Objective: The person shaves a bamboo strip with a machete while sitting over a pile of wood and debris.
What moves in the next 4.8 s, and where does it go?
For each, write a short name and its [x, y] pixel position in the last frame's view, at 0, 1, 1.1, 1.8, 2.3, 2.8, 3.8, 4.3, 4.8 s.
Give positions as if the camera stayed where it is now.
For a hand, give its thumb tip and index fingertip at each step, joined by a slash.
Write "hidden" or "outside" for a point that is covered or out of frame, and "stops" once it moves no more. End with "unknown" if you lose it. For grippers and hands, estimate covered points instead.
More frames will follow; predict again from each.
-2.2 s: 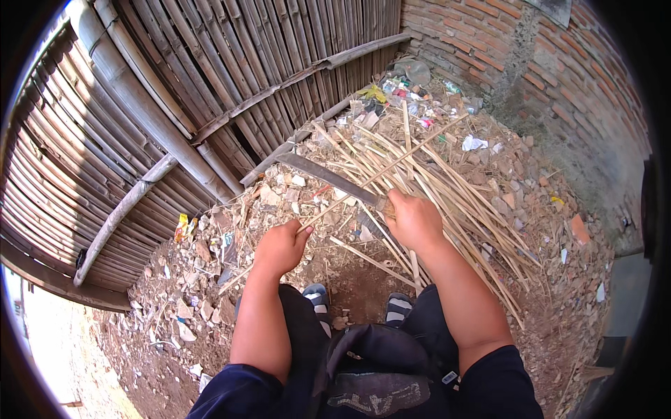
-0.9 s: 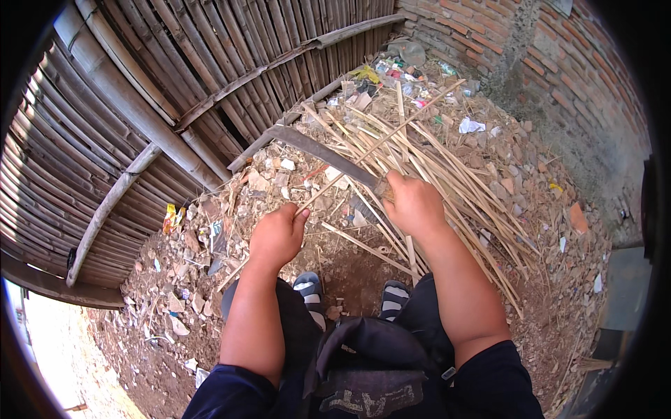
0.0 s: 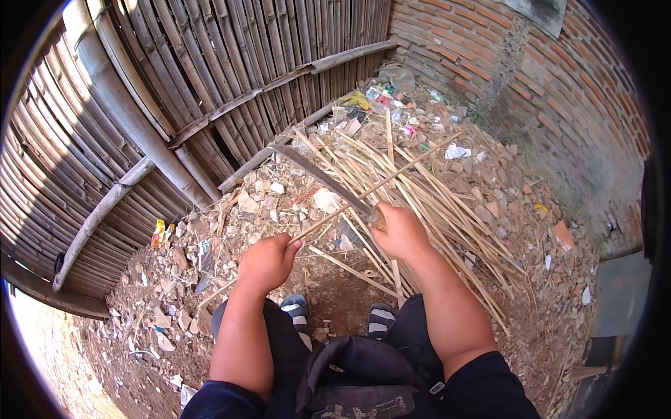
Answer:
machete: [330, 182] [320, 194] [335, 176] [326, 191] [314, 212] [317, 208] [371, 171] [343, 173] [378, 150]
long pale bamboo strip: [340, 211] [340, 212] [338, 213] [335, 207] [335, 204] [337, 197] [336, 216] stops
left hand: [297, 243]/[284, 251] [296, 249]/[283, 256] [294, 248]/[282, 256] [293, 243]/[280, 254] [300, 246]/[284, 247] [296, 251]/[279, 248] [302, 259]/[288, 257] [303, 255]/[290, 253] [307, 255]/[292, 253]
right hand: [373, 229]/[377, 212] [371, 232]/[376, 224] [381, 218]/[386, 210] [374, 228]/[378, 216] [371, 233]/[376, 220] [372, 229]/[377, 220] [383, 216]/[390, 208] [377, 222]/[382, 214] [390, 209]/[397, 202]

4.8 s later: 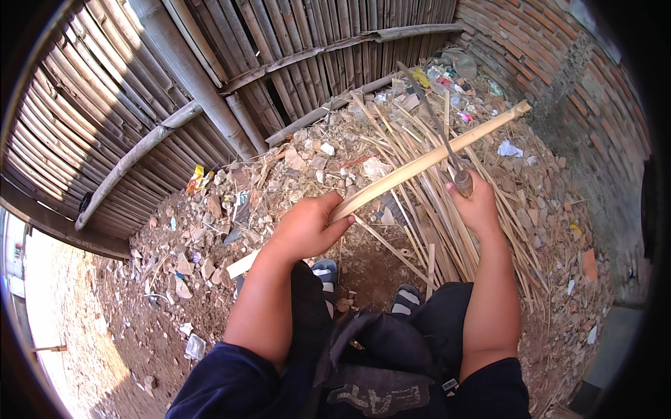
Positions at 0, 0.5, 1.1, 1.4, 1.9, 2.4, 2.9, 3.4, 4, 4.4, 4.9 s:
machete: [438, 126] [454, 126] [456, 122] [358, 176] [373, 164] [369, 167] [404, 146] [446, 137] [451, 124] [422, 128] [422, 130]
long pale bamboo strip: [386, 182] [379, 186] [393, 179] [393, 177] [393, 170] [401, 171] [389, 184] [384, 184] [388, 179] stops
left hand: [352, 221]/[336, 216] [345, 222]/[330, 213] [350, 220]/[334, 212] [349, 216]/[335, 207] [356, 216]/[335, 202] [356, 221]/[337, 209] [348, 221]/[332, 213] [344, 222]/[328, 215] [346, 220]/[331, 215] [347, 219]/[332, 212] [351, 215]/[335, 207]
right hand: [442, 189]/[448, 183] [449, 187]/[454, 182] [451, 183]/[456, 178] [419, 212]/[422, 197] [421, 210]/[428, 198] [424, 210]/[429, 195] [431, 199]/[440, 188] [441, 189]/[447, 186] [443, 184]/[448, 180] [429, 191]/[437, 186] [433, 190]/[441, 183]

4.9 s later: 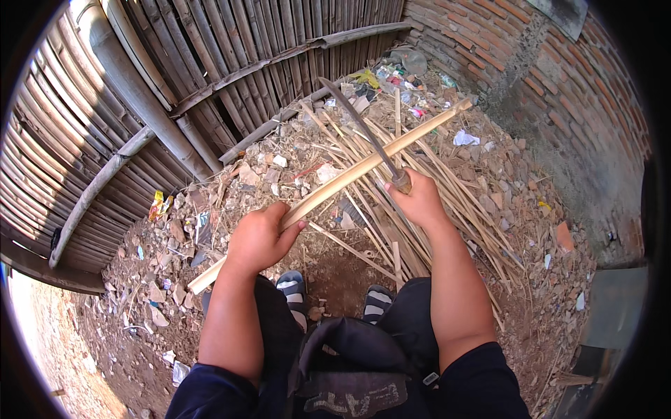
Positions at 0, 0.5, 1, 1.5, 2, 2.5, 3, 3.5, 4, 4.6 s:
machete: [367, 132] [360, 139] [338, 156] [373, 130] [357, 136] [361, 132] [382, 123] [373, 125] [330, 152] [329, 158]
left hand: [302, 225]/[286, 220] [301, 224]/[285, 213] [291, 216]/[285, 212] [292, 215]/[286, 210] [290, 213]/[285, 203] [296, 218]/[286, 221] [299, 217]/[288, 224] [299, 219]/[287, 227] stops
right hand: [384, 190]/[392, 182] [382, 192]/[390, 181] [382, 201]/[389, 186] [395, 186]/[403, 174] [386, 193]/[395, 185] [383, 190]/[390, 181] [381, 188]/[388, 182] [384, 185]/[389, 181] [365, 203]/[372, 196] [372, 201]/[377, 194]

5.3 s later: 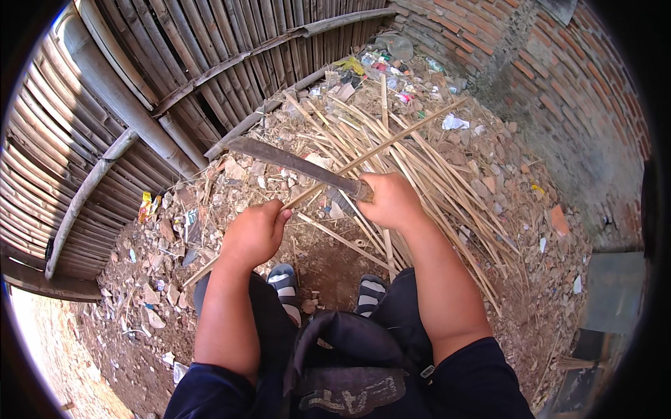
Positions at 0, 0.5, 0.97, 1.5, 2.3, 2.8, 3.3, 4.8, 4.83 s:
machete: [304, 167] [330, 145] [354, 136] [303, 167] [298, 163] [283, 177] [284, 171] [304, 150] [296, 157]
left hand: [288, 212]/[276, 219] [288, 214]/[275, 222] [289, 212]/[280, 218] [299, 219]/[280, 211] [301, 214]/[289, 204] [306, 212]/[294, 204] [306, 211]/[293, 204] [299, 212]/[283, 206] [300, 211]/[284, 206]
right hand: [364, 195]/[369, 186] [381, 183]/[386, 176] [384, 182]/[394, 167] [359, 196]/[369, 184] [351, 201]/[357, 192] [347, 203]/[352, 191] [348, 204]/[353, 192] [354, 198]/[360, 188] [353, 199]/[359, 189]

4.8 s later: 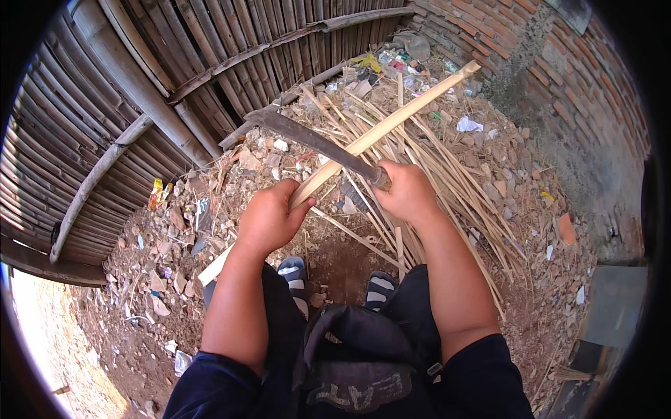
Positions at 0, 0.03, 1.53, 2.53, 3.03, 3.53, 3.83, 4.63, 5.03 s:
machete: [320, 144] [312, 150] [304, 160] [302, 153] [325, 141] [300, 165] [332, 135] [386, 106] [424, 101]
long pale bamboo strip: [340, 161] [346, 161] [347, 161] [352, 157] [343, 165] [347, 167] [347, 165] [345, 174] [338, 166]
left hand: [313, 205]/[297, 199] [314, 204]/[298, 198] [318, 208]/[304, 199] [315, 205]/[299, 198] [315, 206]/[301, 201] [316, 212]/[302, 204] [315, 213]/[301, 207] [306, 218]/[295, 219] [294, 218]/[286, 211]
right hand: [368, 193]/[374, 183] [367, 194]/[373, 184] [364, 197]/[369, 186] [361, 197]/[366, 186] [374, 187]/[380, 180] [365, 197]/[369, 186] [377, 186]/[380, 175] [406, 164]/[412, 157] [418, 159]/[424, 160]

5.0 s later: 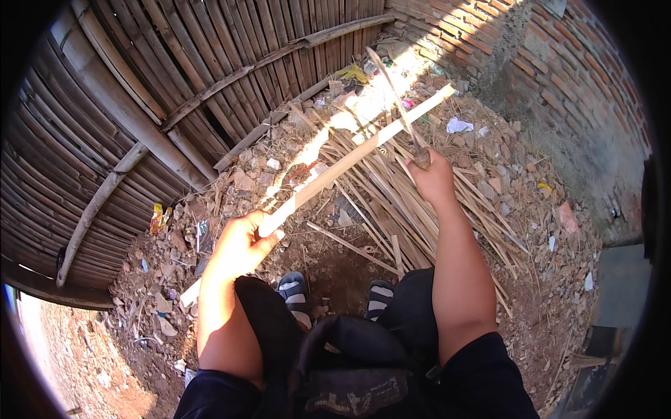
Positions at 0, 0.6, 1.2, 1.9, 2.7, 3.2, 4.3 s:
machete: [401, 108] [454, 116] [447, 110] [311, 151] [294, 180] [319, 154] [355, 136]
long pale bamboo strip: [320, 182] [333, 192] [328, 178] [314, 193] [309, 198] [303, 209] [304, 205]
left hand: [283, 236]/[275, 230] [287, 241]/[275, 227] [295, 214]/[287, 202] [297, 220]/[282, 221] [297, 224]/[282, 228] [298, 230]/[283, 233] [290, 232]/[276, 238]
right hand: [400, 167]/[407, 167] [415, 148]/[420, 153] [404, 153]/[408, 158] [351, 199]/[360, 189] [347, 211]/[351, 201] [358, 198]/[361, 188] [382, 186]/[388, 181]

